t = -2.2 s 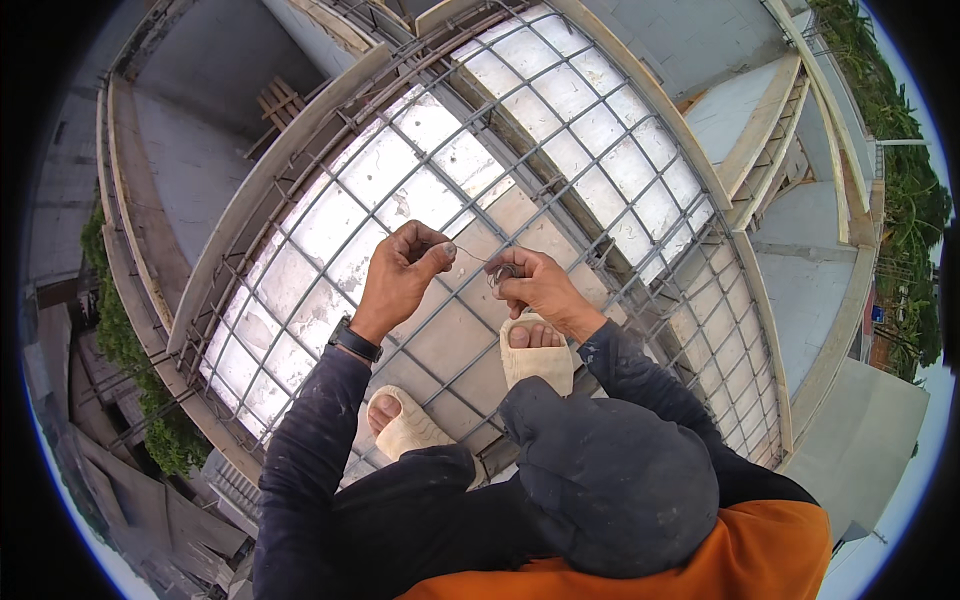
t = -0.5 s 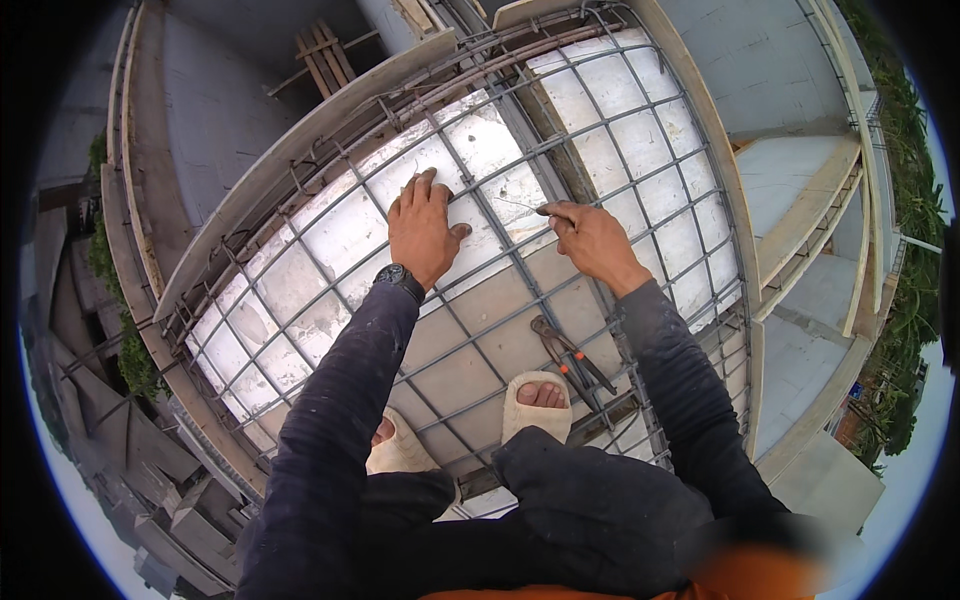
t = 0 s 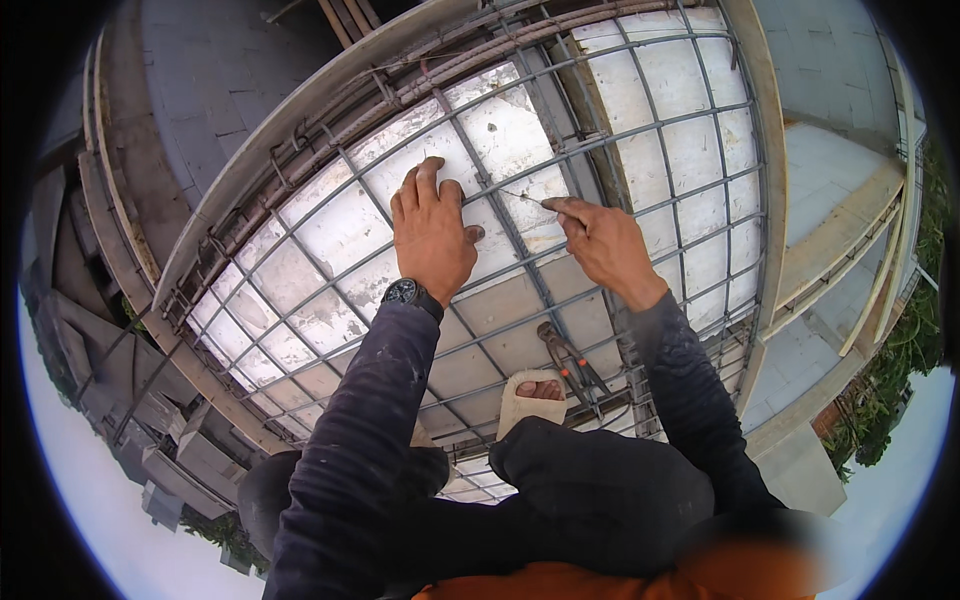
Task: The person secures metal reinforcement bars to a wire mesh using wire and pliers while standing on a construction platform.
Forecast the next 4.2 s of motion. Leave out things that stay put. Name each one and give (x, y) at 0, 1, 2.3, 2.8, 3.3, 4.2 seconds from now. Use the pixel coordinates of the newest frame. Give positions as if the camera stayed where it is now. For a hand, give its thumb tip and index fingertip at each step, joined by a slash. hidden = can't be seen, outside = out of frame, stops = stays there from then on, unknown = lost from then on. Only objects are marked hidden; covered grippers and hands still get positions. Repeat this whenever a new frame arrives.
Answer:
small coil of thin tie wire: (543, 206) (547, 196) (607, 289) (568, 309) (600, 297) (576, 248)
left hand: (472, 230)/(454, 200) (475, 218)/(446, 186) (466, 271)/(470, 247) outside (471, 302)/(468, 270) (501, 267)/(482, 248)
right hand: (567, 217)/(553, 207) (578, 208)/(564, 194) (611, 289)/(602, 276) (587, 323)/(582, 306) (614, 320)/(608, 300) (593, 264)/(586, 245)

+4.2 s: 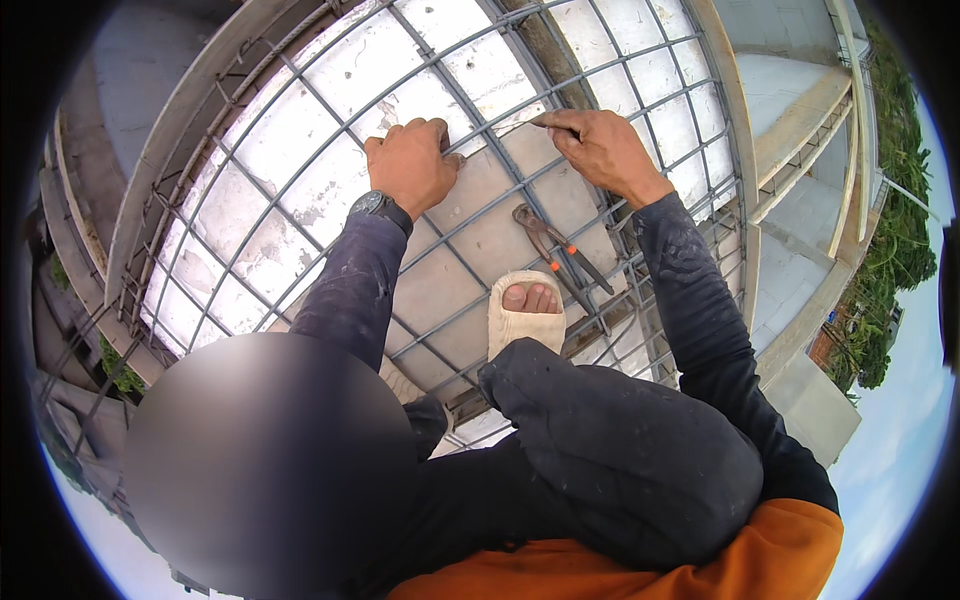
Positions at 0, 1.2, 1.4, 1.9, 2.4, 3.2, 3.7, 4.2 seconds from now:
small coil of thin tie wire: (534, 123) (591, 170) (529, 229) (516, 255) (574, 146) (545, 119) (541, 119) (542, 168)
left hand: (458, 160)/(435, 147) (463, 179)/(449, 164) (521, 224)/(531, 227) (488, 228)/(501, 229) (477, 209)/(479, 177) (473, 184)/(469, 154) (482, 198)/(481, 169) (373, 182)/(371, 172)
right hand: (555, 132)/(544, 122) (596, 186)/(589, 183) (526, 235)/(523, 232) (519, 228)/(512, 219) (585, 152)/(578, 147) (565, 114)/(554, 111) (554, 120)/(548, 114) (554, 168)/(549, 163)

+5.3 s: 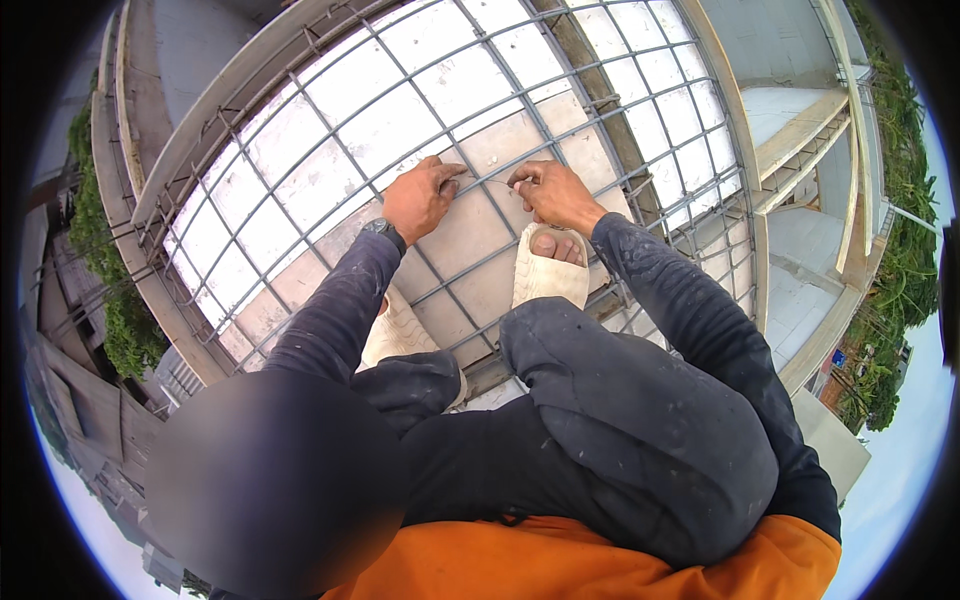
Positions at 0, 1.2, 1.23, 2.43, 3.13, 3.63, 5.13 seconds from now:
pliers with orange and black handles: (583, 200) (583, 200) (583, 200) (583, 200) (582, 208) (582, 201) (530, 201)
small coil of thin tie wire: (514, 187) (508, 227) (505, 227) (497, 156) (510, 214) (510, 214) (487, 227)
left hand: (451, 184)/(460, 170) (475, 189)/(474, 182) (475, 190)/(476, 183) (477, 190)/(479, 169) (465, 192)/(481, 184) (450, 185)/(448, 175) (491, 176)/(522, 178)
right hand: (519, 187)/(513, 189) (495, 194)/(485, 198) (495, 194)/(486, 197) (484, 209)/(474, 205) (588, 244)/(605, 209) (595, 230)/(595, 207) (557, 215)/(572, 201)

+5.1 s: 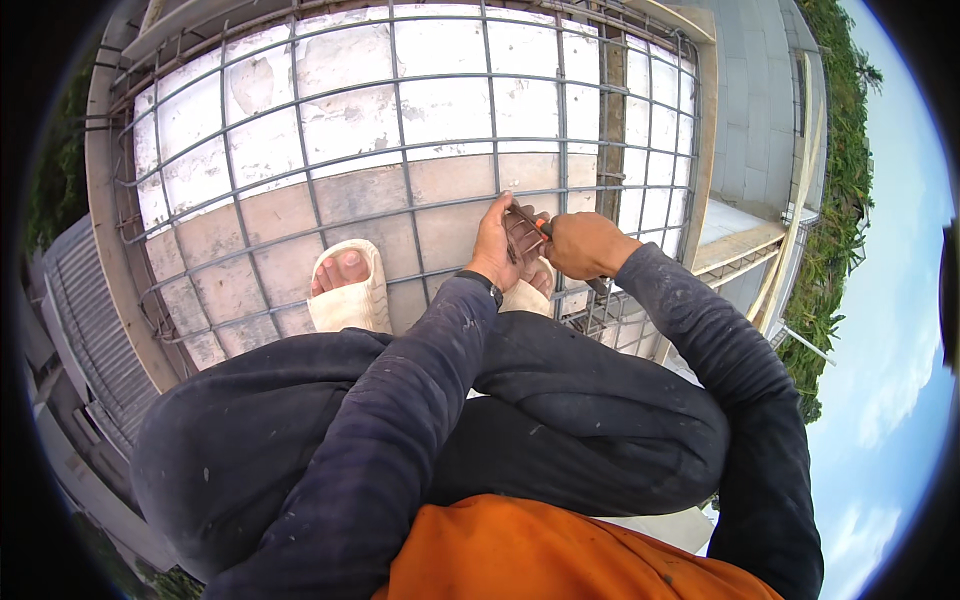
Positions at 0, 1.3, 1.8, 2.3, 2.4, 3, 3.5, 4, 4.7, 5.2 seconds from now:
pliers with orange and black handles: (546, 234) (546, 214) (550, 232) (561, 220) (556, 220) (561, 219) (561, 236) (565, 240) stops
small coil of thin tie wire: (521, 243) hidden hidden hidden hidden hidden (545, 234) (549, 212) (539, 174) (512, 171)
left hand: (508, 195)/(532, 209) (532, 180)/(537, 198) (522, 199)/(528, 206) (522, 195)/(536, 200) (517, 193)/(530, 196) (544, 195)/(550, 206) (540, 210)/(535, 213) (503, 176)/(504, 180) (464, 132)/(453, 127) (464, 133)/(471, 124)
right hand: (554, 253)/(567, 246) (567, 250)/(579, 216) (553, 274)/(572, 243) (571, 245)/(581, 234) (568, 237)/(580, 227) (584, 255)/(588, 230) (538, 256)/(562, 226) (572, 199)/(552, 205) (540, 180)/(535, 181) (508, 167)/(500, 168)

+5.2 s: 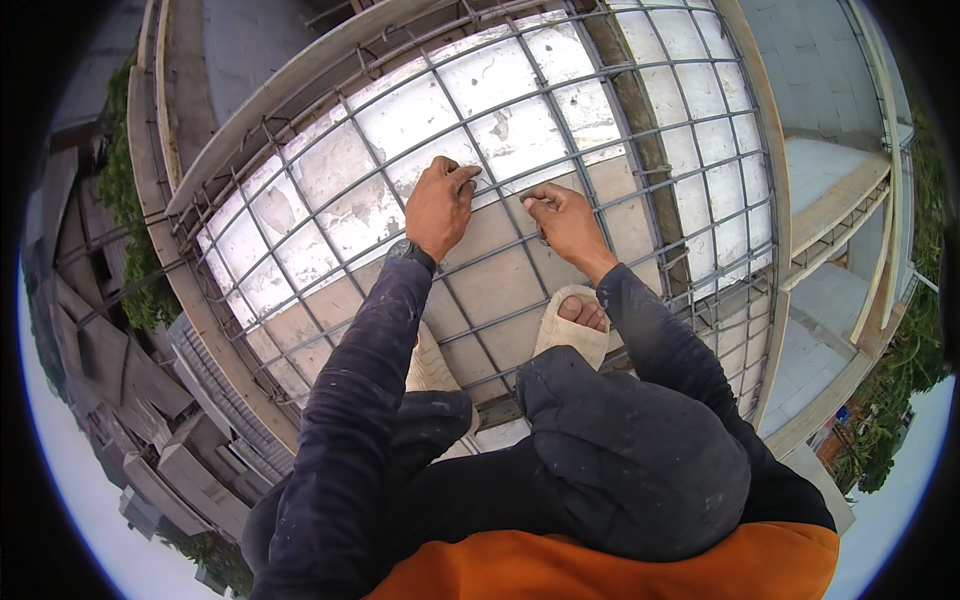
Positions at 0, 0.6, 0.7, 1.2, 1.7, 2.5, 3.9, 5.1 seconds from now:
pliers with orange and black handles: (608, 276) (608, 276) (608, 276) (608, 276) (608, 276) (608, 276) (577, 191) (529, 183)
small coil of thin tie wire: (531, 208) (533, 213) (529, 216) (511, 220) (491, 188) (527, 155) (552, 199) (565, 199)
left hand: (470, 185)/(476, 173) (481, 181)/(480, 178) (487, 181)/(486, 177) (494, 199)/(497, 184) (497, 186)/(484, 168) (490, 183)/(491, 166) (532, 199)/(548, 193) (527, 192)/(555, 188)
right hand: (530, 203)/(527, 203) (528, 196)/(522, 196) (524, 202)/(521, 200) (510, 196)/(503, 207) (506, 182)/(510, 182) (517, 249)/(524, 210) (653, 204)/(615, 162) (590, 180)/(597, 165)

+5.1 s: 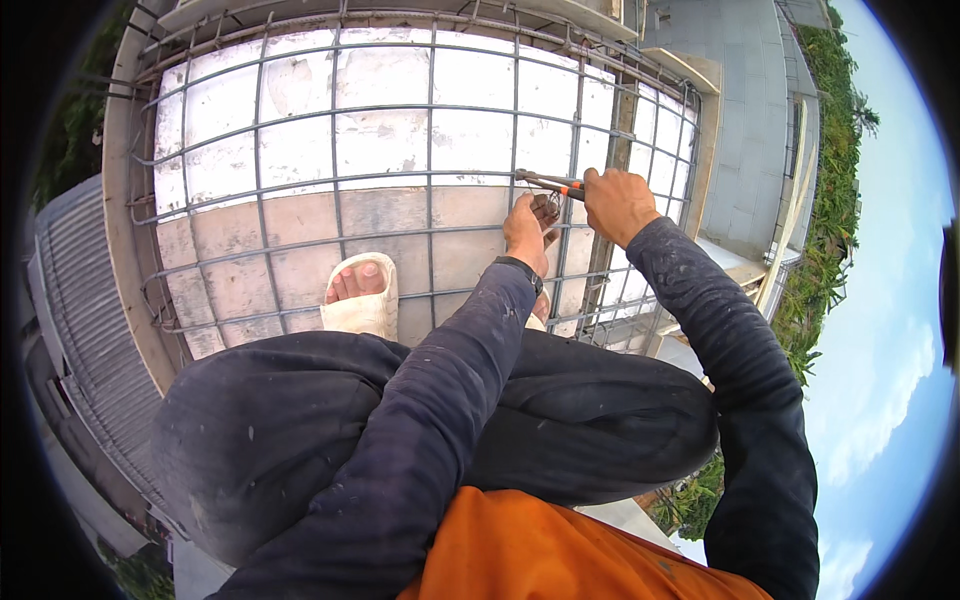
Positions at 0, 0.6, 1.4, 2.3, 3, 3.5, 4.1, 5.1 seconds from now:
pliers with orange and black handles: (562, 187) (563, 184) (575, 187) (582, 200) (632, 18) (604, 79) (563, 229) hidden
small coil of thin tie wire: (546, 210) hidden hidden (465, 133) hidden hidden (377, 48) (542, 120)
left hand: (526, 192)/(545, 198) (540, 161)/(548, 164) (533, 161)/(552, 172) (496, 133)/(471, 126) (356, 70)/(373, 45) (359, 70)/(369, 50) (392, 54)/(382, 46) (526, 67)/(519, 77)
right hand: (593, 205)/(599, 197) (587, 216)/(580, 165) (595, 217)/(607, 174) (583, 232)/(580, 226) (638, 64)/(633, 50) (638, 98)/(634, 80) (554, 265)/(579, 243) (599, 96)/(548, 86)

